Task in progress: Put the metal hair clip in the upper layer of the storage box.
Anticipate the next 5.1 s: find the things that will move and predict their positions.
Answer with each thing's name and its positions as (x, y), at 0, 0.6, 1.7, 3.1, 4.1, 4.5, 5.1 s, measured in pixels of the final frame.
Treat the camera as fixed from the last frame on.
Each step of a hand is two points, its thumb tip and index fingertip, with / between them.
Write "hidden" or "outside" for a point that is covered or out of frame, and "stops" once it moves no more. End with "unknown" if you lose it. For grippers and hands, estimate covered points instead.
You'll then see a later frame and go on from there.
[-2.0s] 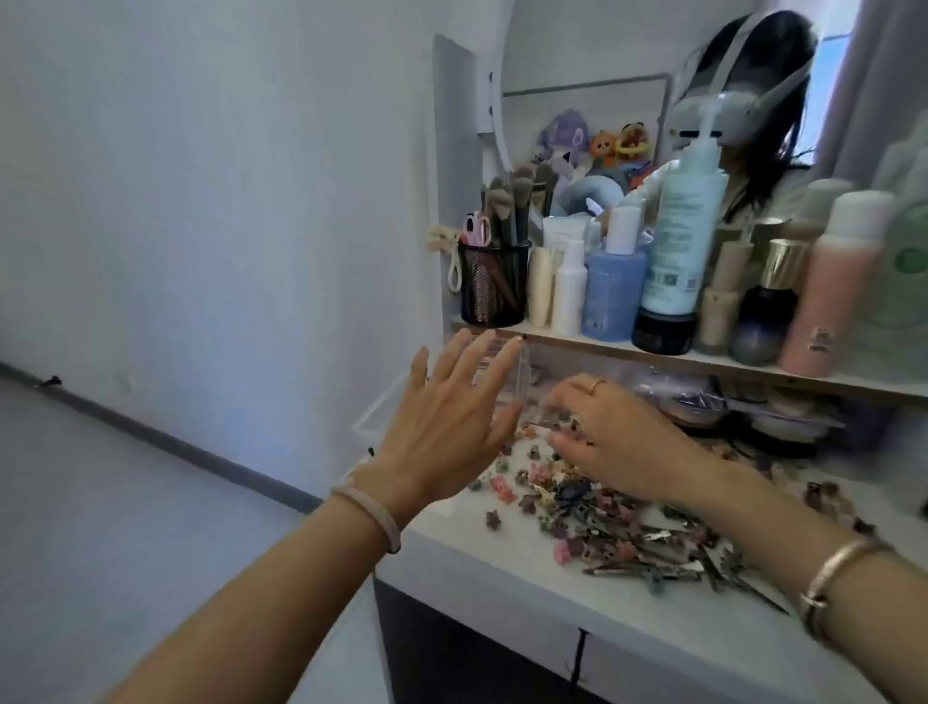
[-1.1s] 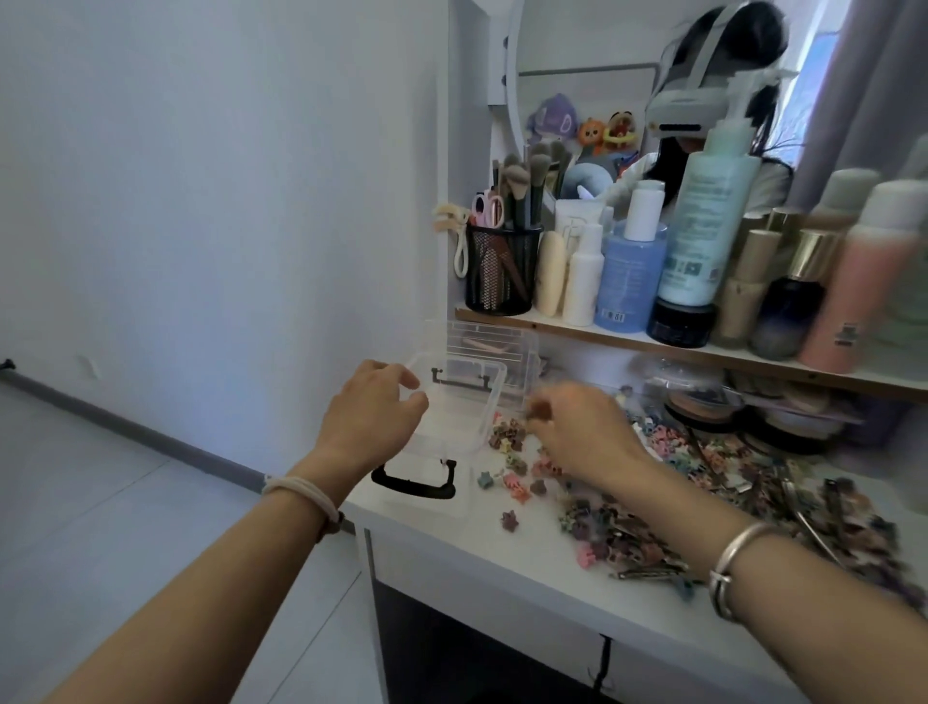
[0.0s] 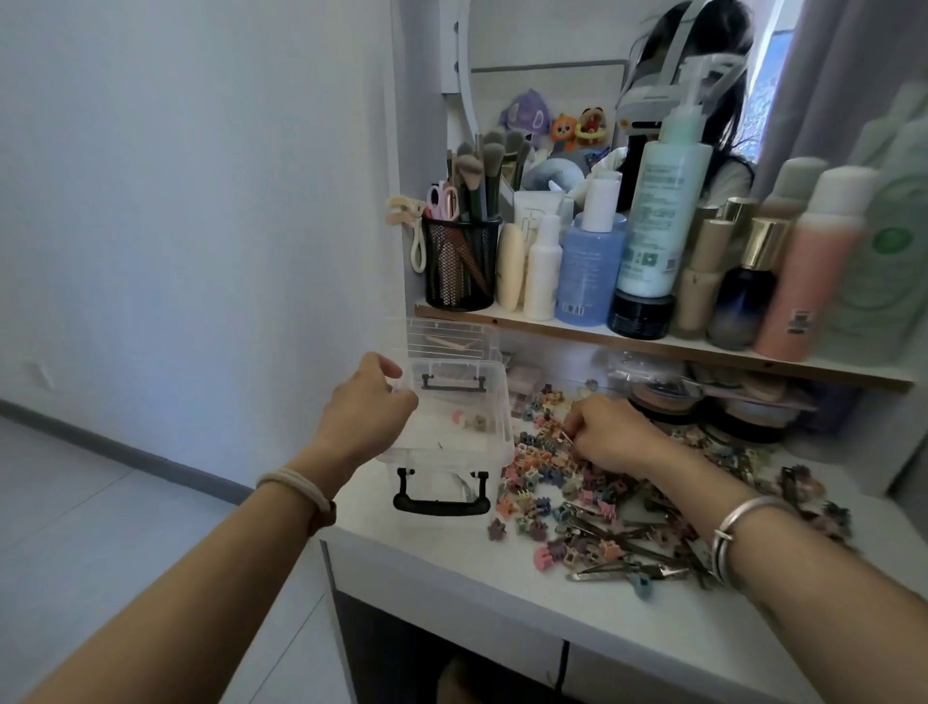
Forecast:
clear plastic storage box with black latches: (451, 431) (479, 431) (481, 437) (495, 438) (521, 435) stops
left hand: (409, 391)/(400, 370) (430, 391)/(426, 370) (433, 399)/(439, 381) (446, 398)/(454, 390) (472, 393)/(479, 387) stops
right hand: (584, 443)/(577, 436) (563, 403)/(564, 404) (512, 329)/(523, 315) (640, 394)/(628, 395) (615, 442)/(605, 447) (678, 482)/(651, 486) (630, 481)/(604, 477)

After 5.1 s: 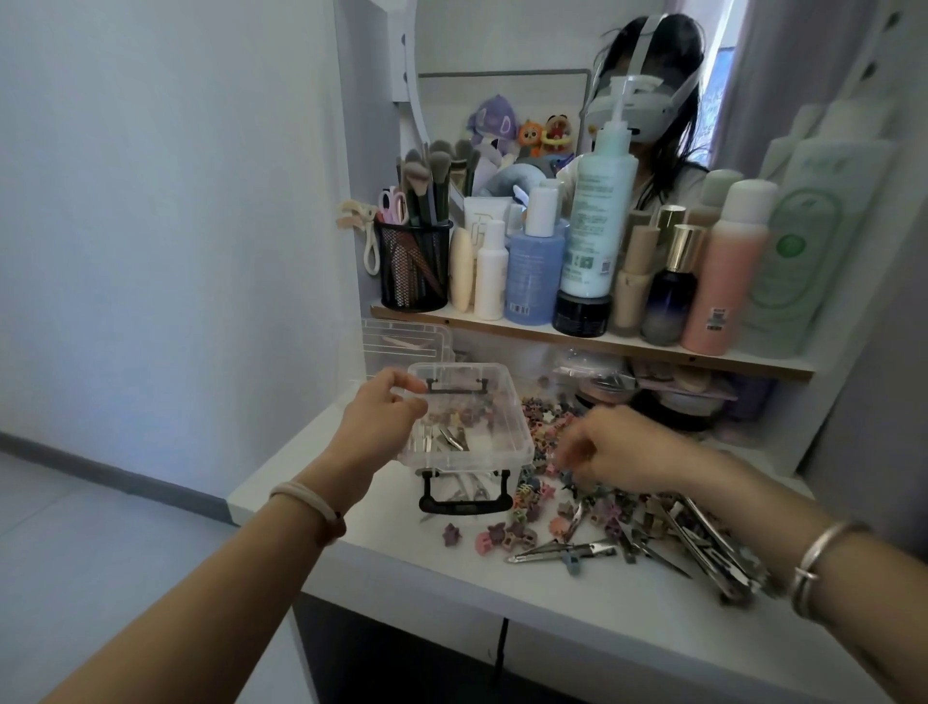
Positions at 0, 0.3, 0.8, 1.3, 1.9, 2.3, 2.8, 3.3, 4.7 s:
clear plastic storage box with black latches: (464, 431) (464, 432) (464, 431) (466, 432) (463, 437) (451, 441) (450, 442) (455, 440) (488, 438)
left hand: (421, 394)/(428, 385) (421, 394)/(428, 386) (421, 394)/(429, 385) (424, 395)/(432, 387) (421, 398)/(430, 392) (410, 402)/(418, 397) (409, 403)/(417, 395) (412, 400)/(420, 393) (446, 401)/(455, 395)
right hand: (567, 469)/(545, 466) (577, 483)/(547, 477) (495, 333)/(481, 335) (602, 492)/(581, 492) (528, 434)/(518, 432) (596, 523)/(563, 519) (554, 427)/(546, 427) (528, 492)/(522, 488) (620, 514)/(605, 516)

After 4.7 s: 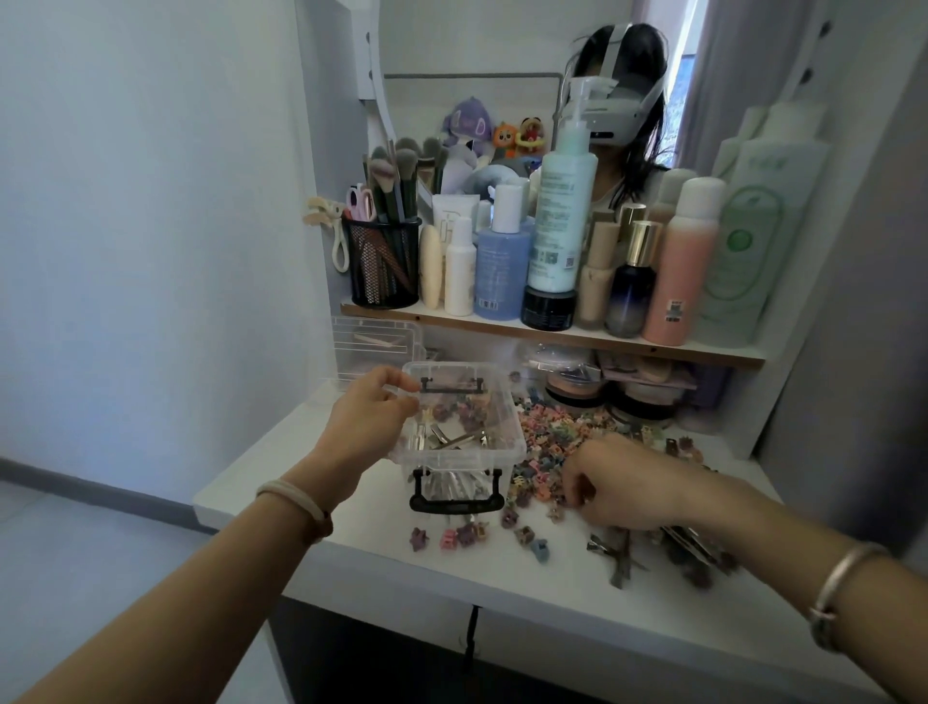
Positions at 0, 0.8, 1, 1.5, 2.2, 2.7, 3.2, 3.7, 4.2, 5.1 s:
clear plastic storage box with black latches: (457, 430) (494, 402) (492, 404) (489, 408) (489, 410) (487, 411) (486, 409) (491, 412) (482, 407) (468, 405)
silver metal hair clip: hidden hidden hidden hidden hidden (590, 465) (548, 375) hidden hidden hidden
left hand: (414, 394)/(423, 389) (449, 366)/(459, 357) (447, 373)/(459, 364) (445, 374)/(454, 367) (445, 378)/(453, 370) (440, 378)/(451, 371) (440, 374)/(451, 367) (448, 374)/(455, 366) (436, 376)/(443, 366) (421, 375)/(429, 366)
right hand: (585, 499)/(571, 503) (580, 406)/(559, 400) (613, 461)/(576, 448) (612, 450)/(590, 454) (602, 464)/(582, 445) (604, 461)/(581, 453) (552, 363)/(540, 351) (494, 388)/(489, 347) (573, 473)/(563, 456) (579, 482)/(570, 442)

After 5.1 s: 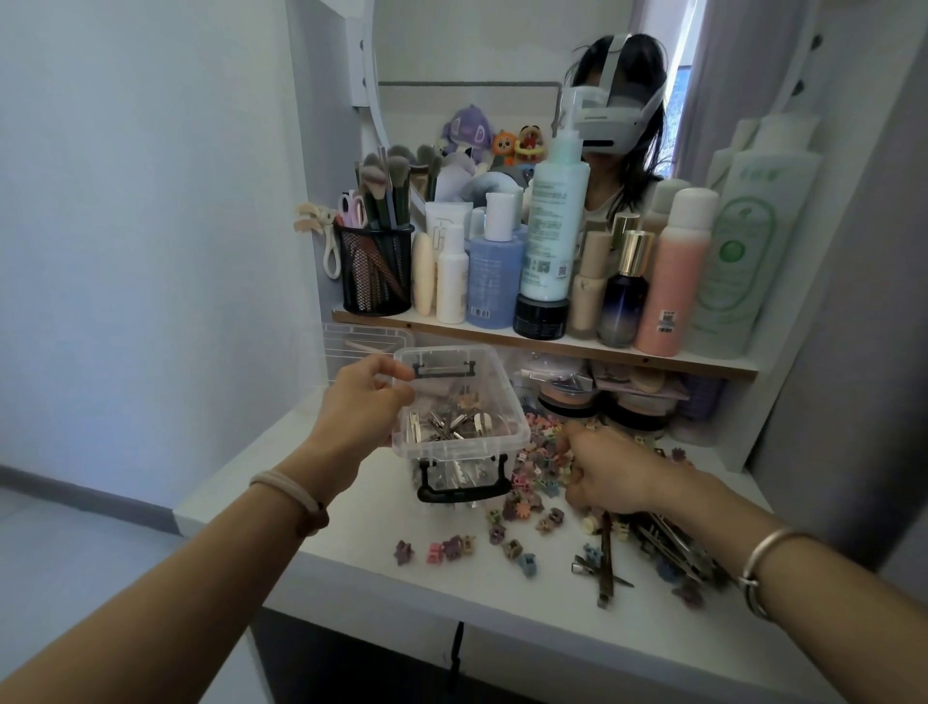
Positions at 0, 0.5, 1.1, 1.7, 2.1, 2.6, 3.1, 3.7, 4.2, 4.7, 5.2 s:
clear plastic storage box with black latches: (457, 415) (476, 418) (502, 418) (502, 421) (502, 416) (505, 416) (486, 415) (509, 419) (505, 419) (497, 420) (505, 416)
left hand: (410, 385)/(418, 375) (431, 385)/(440, 377) (458, 383)/(466, 378) (458, 382)/(466, 377) (457, 379)/(464, 374) (458, 382)/(468, 374) (442, 387)/(451, 378) (464, 385)/(473, 378) (459, 386)/(469, 376) (456, 383)/(463, 378) (462, 380)/(470, 374)
right hand: (569, 494)/(561, 454) (523, 376)/(527, 362) (618, 485)/(616, 480) (578, 377)/(575, 378) (610, 453)/(605, 444) (537, 337)/(528, 327) (585, 460)/(564, 455) (558, 352)/(548, 337) (604, 474)/(598, 457) (596, 383)/(579, 376) (646, 432)/(641, 438)

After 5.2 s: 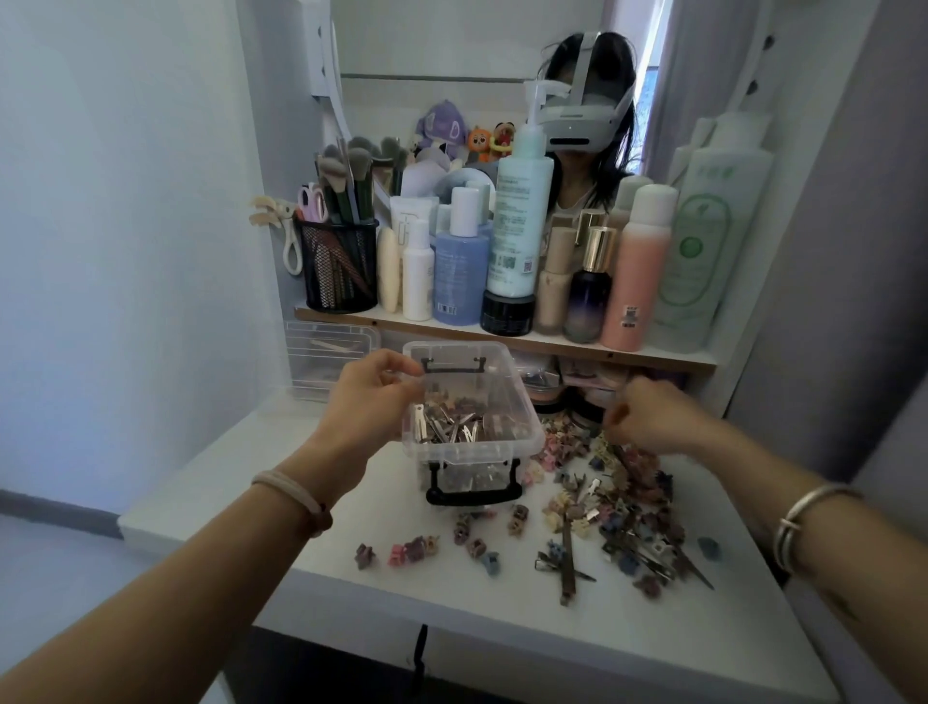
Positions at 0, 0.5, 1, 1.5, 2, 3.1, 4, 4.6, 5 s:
clear plastic storage box with black latches: (468, 414) (493, 418) (491, 419) (492, 419) (482, 420) (476, 420) (495, 428) (487, 418) (492, 420)
left hand: (425, 378)/(432, 372) (446, 385)/(456, 376) (442, 388)/(451, 377) (446, 387)/(454, 375) (435, 387)/(443, 379) (427, 386)/(434, 378) (443, 396)/(454, 389) (440, 387)/(446, 379) (441, 390)/(451, 379)
right hand: (610, 427)/(606, 432) (570, 383)/(565, 378) (590, 465)/(580, 456) (554, 302)/(547, 298) (580, 497)/(573, 474) (576, 449)/(552, 443) (574, 414)/(571, 418) (606, 479)/(600, 481) (511, 361)/(511, 363)

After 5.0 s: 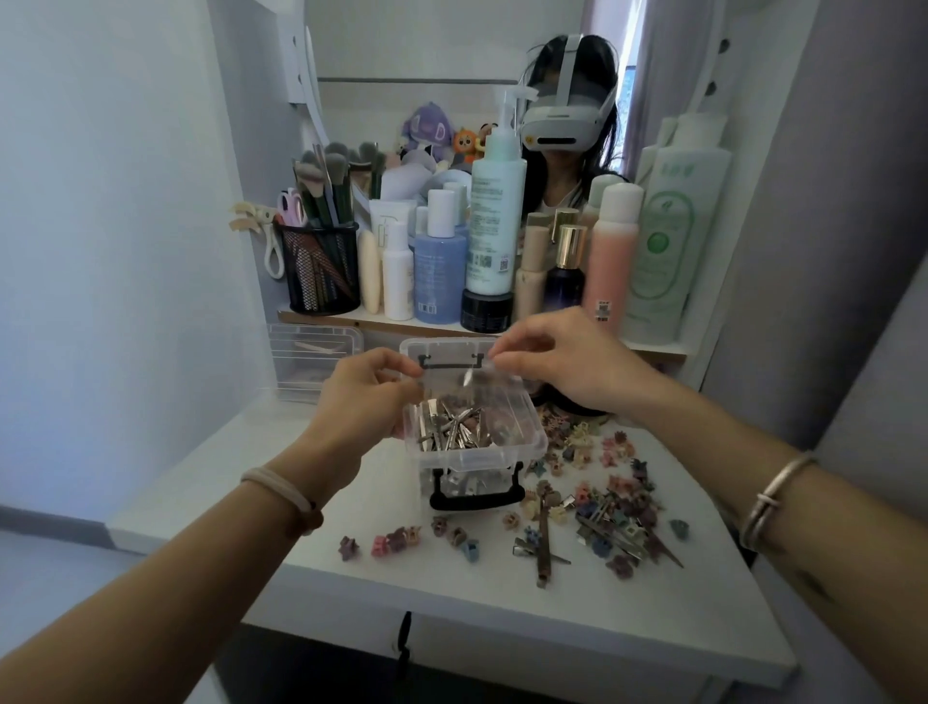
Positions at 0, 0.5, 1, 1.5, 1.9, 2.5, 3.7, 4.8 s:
clear plastic storage box with black latches: (468, 414) (453, 405) (440, 409) (463, 420) (437, 407) (454, 412) (469, 413) (425, 415)
silver metal hair clip: hidden hidden (550, 493) (477, 362) hidden hidden hidden hidden
left hand: (420, 386)/(428, 375) (403, 380)/(410, 371) (392, 384)/(398, 376) (415, 390)/(421, 380) (386, 381)/(394, 371) (405, 383)/(412, 376) (418, 388)/(422, 381) (370, 390)/(378, 379)
right hand: (484, 356)/(484, 357) (577, 545)/(545, 484) (566, 472)/(534, 470) (461, 377)/(455, 363) (554, 453)/(552, 454) (597, 497)/(591, 495) (645, 495)/(647, 503) (518, 538)/(532, 534)

